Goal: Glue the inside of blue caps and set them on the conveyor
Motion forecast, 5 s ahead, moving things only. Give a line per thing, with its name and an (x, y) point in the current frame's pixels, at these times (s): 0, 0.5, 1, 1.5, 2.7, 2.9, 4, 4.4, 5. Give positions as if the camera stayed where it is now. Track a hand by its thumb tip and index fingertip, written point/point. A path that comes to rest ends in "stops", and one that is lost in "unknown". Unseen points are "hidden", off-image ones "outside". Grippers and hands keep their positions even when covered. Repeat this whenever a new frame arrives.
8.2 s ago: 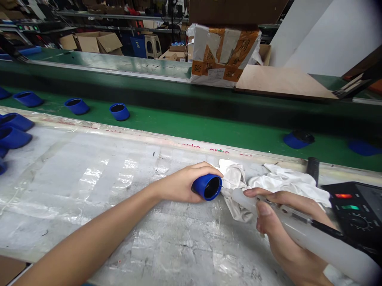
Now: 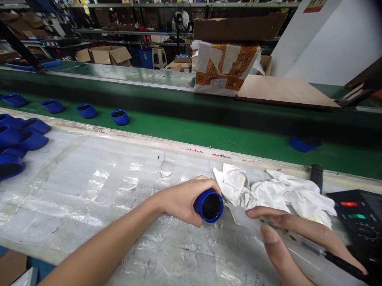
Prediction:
glue dispenser syringe: (292, 249) (324, 232) (289, 186) outside (290, 228) (291, 232) hidden hidden hidden
blue cap: (209, 206) (193, 164) (141, 118) stops
blue cap: (304, 144) (304, 144) (304, 144) (296, 134) (212, 186) (213, 186) (212, 189) stops
left hand: (203, 225)/(220, 201) (194, 175)/(192, 153) unknown
right hand: (264, 225)/(264, 224) (293, 206)/(306, 195) (296, 192)/(288, 192) outside (259, 205)/(259, 206) (259, 207)/(260, 207) unknown

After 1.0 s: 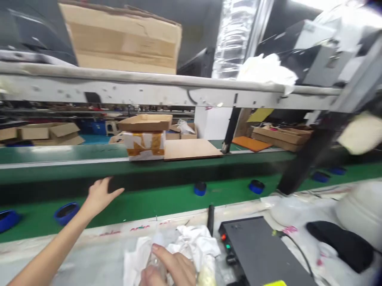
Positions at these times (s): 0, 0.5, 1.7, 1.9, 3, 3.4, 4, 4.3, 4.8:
glue dispenser syringe: (156, 261) (199, 244) outside outside hidden hidden hidden outside outside
blue cap: (200, 189) (194, 191) outside outside outside outside outside outside outside
right hand: (162, 264)/(153, 269) (194, 233)/(194, 229) outside outside unknown

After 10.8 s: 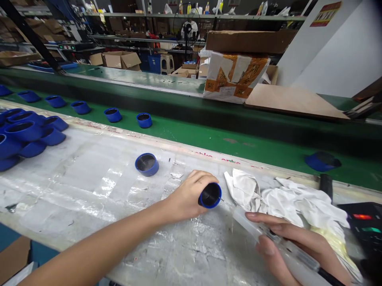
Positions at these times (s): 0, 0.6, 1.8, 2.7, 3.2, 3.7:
glue dispenser syringe: (281, 248) (279, 254) hidden (277, 265) (284, 259) (289, 255)
blue cap: (209, 195) (211, 197) (213, 203) stops
left hand: (212, 203)/(219, 189) (209, 205)/(223, 190) (207, 205)/(228, 197) stops
right hand: (258, 232)/(267, 230) (253, 230)/(254, 238) unknown

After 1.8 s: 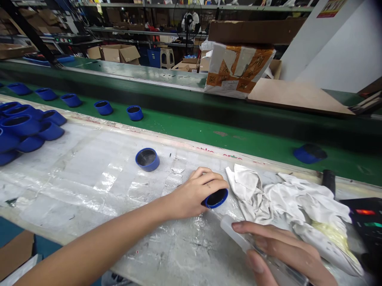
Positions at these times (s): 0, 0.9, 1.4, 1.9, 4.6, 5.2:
glue dispenser syringe: hidden (280, 258) (287, 252) (293, 249) hidden hidden
blue cap: (215, 197) (219, 200) (219, 200) (218, 199) (155, 115) (155, 115)
blue cap: (147, 159) (147, 159) (147, 159) (147, 159) (167, 159) (209, 177)
left hand: (208, 200)/(230, 192) (218, 198)/(231, 195) (216, 200)/(230, 194) (215, 200)/(230, 194) (174, 174)/(172, 159) (215, 194)/(214, 170)

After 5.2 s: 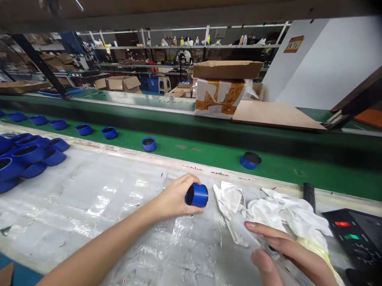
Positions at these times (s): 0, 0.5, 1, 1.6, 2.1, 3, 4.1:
glue dispenser syringe: hidden (263, 258) (256, 253) (251, 259) (246, 266) (254, 264) (260, 254)
blue cap: (196, 195) (199, 197) (202, 201) (203, 204) stops
left hand: (203, 213)/(201, 188) (197, 207)/(206, 189) (201, 210)/(212, 193) (200, 211)/(214, 198) (199, 211)/(217, 201) (198, 211)/(217, 202) (197, 212)/(215, 200)

